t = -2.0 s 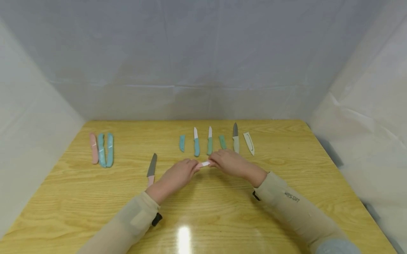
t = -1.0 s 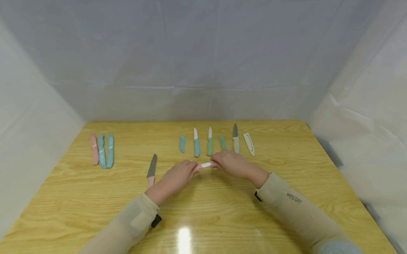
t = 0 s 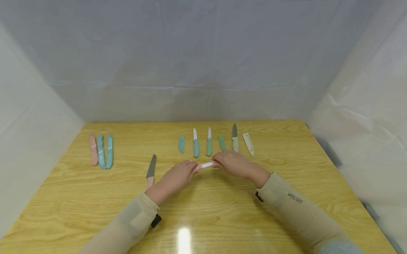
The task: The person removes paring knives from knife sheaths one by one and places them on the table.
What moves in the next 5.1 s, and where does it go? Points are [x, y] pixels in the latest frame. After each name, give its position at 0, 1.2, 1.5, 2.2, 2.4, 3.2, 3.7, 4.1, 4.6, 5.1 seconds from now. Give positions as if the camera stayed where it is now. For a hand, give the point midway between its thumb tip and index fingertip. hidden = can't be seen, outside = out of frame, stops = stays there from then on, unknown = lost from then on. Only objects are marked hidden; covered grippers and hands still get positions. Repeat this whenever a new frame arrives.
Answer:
pink paring knife with white blade: [200, 167] [198, 167] [199, 167] [197, 167] [194, 167] [183, 172] [185, 176] stops
small pink knife sheath: [214, 163] [214, 162] [215, 162] [217, 162] [222, 160] [206, 176] [200, 185] stops
left hand: [195, 168] [194, 168] [194, 168] [193, 168] [188, 167] [178, 180] [179, 184] [180, 182] [165, 160] [128, 142]
right hand: [208, 163] [208, 163] [208, 163] [210, 163] [214, 161] [199, 173] [192, 184] stops

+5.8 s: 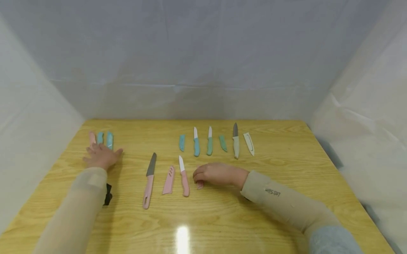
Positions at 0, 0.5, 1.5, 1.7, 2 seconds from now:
blue paring knife with white blade: [110, 146] [111, 146] [128, 140] [138, 140] [160, 142]
blue knife sheath: [110, 139] [112, 139] [137, 131] [148, 131] [172, 133]
left hand: [109, 145] [111, 153] [125, 143] [134, 144] [156, 147]
right hand: [192, 181] [192, 181] [197, 170] [201, 164] [205, 157]

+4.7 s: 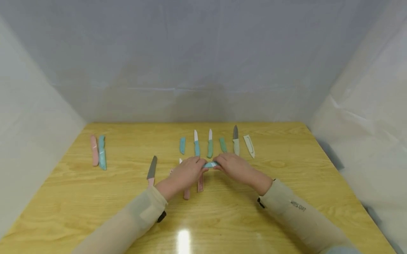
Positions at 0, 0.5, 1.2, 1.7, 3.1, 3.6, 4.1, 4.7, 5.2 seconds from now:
blue knife sheath: [216, 164] [217, 164] [219, 164] [219, 164] [220, 163] [220, 163] [224, 162] stops

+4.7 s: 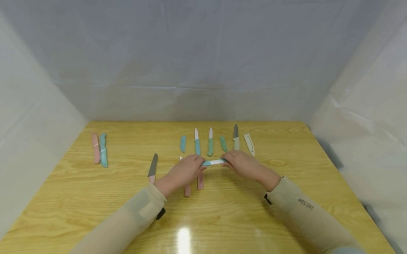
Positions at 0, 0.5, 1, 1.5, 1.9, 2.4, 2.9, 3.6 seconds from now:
blue paring knife with white blade: [209, 163] [207, 163] [202, 161] [208, 173] [213, 178] stops
blue knife sheath: [225, 161] [226, 160] [233, 158] [228, 173] [226, 177] [226, 172] stops
left hand: [201, 165] [200, 165] [195, 164] [201, 177] [207, 180] [210, 179] [201, 172] [140, 135]
right hand: [216, 162] [217, 162] [225, 160] [220, 173] stops

